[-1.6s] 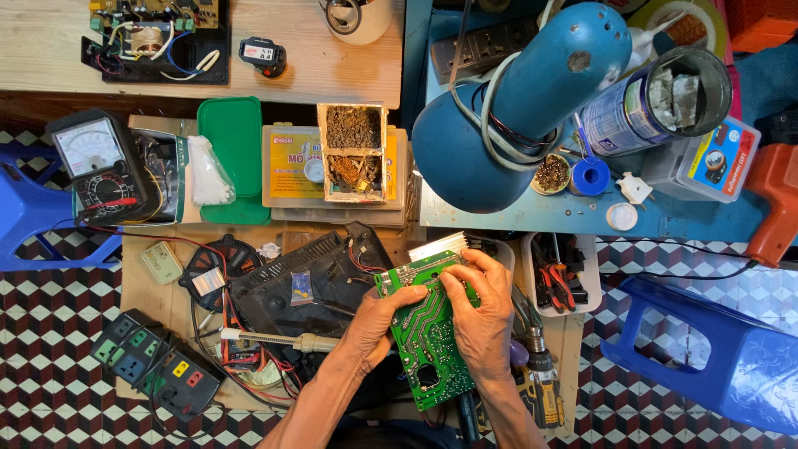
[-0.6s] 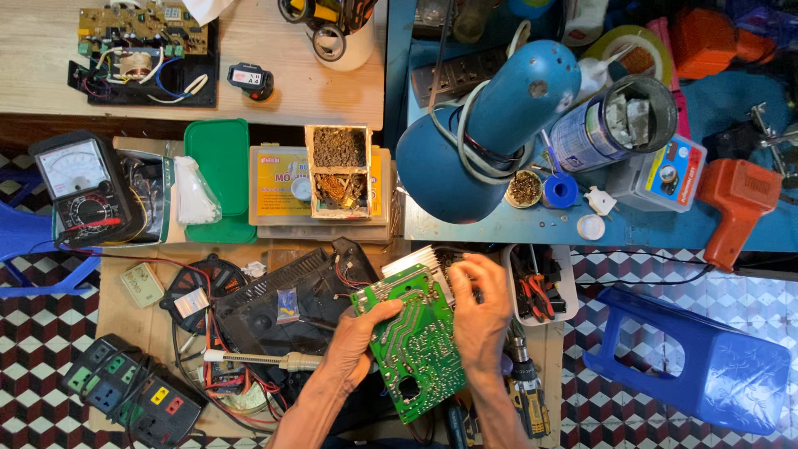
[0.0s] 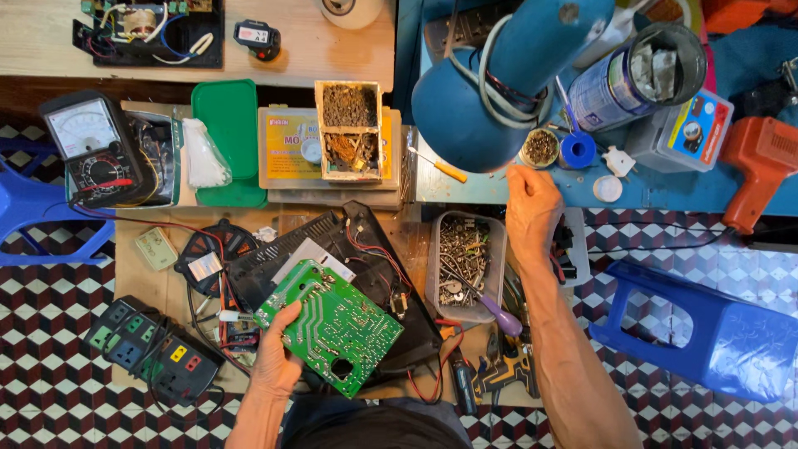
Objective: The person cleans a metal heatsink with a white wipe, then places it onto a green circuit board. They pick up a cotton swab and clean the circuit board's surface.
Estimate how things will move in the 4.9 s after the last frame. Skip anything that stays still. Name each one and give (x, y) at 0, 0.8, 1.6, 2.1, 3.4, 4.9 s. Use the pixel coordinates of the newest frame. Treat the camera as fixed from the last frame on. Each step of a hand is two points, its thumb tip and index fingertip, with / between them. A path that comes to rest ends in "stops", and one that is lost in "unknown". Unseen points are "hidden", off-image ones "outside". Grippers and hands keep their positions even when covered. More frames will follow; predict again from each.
green circuit board with heatsink: (332, 324) (358, 329) (410, 289) (414, 287) (406, 297) (400, 279)
looped metal tweezers: hidden hidden (522, 255) (479, 257) (446, 271) (456, 254)
left hand: (295, 306)/(300, 295) (328, 305)/(336, 287) (386, 254)/(400, 246) (404, 256)/(412, 248) (396, 263)/(403, 257) (389, 256)/(395, 243)
right hand: (513, 170)/(514, 169) (464, 268)/(472, 271) (513, 259)/(505, 248) (452, 252)/(454, 240) (424, 264)/(430, 256) (432, 239)/(440, 229)

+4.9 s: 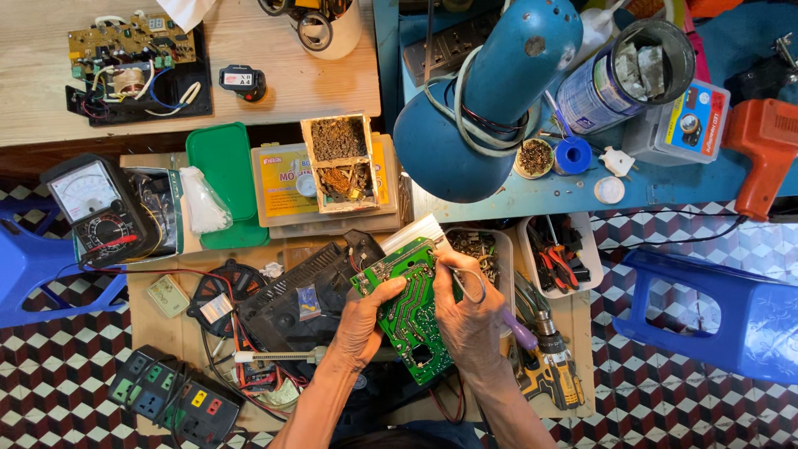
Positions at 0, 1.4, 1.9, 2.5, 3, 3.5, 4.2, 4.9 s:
green circuit board with heatsink: (411, 306) (412, 313) (396, 285) (359, 235) (403, 245) stops
looped metal tweezers: (464, 279) (464, 270) (548, 270) (549, 263) (478, 221) (468, 215) (463, 216) (440, 218)
left hand: (398, 284)/(403, 269) (399, 290)/(405, 278) (366, 263)/(373, 248) (323, 210)/(329, 196) (392, 209)/(401, 193) (393, 212)/(402, 197) stops
right hand: (439, 265)/(445, 256) (440, 267)/(446, 260) (513, 259)/(506, 251) (514, 253)/(509, 243) (442, 208)/(440, 200) (431, 202)/(431, 191) (430, 204)/(429, 190) (420, 209)/(419, 195)

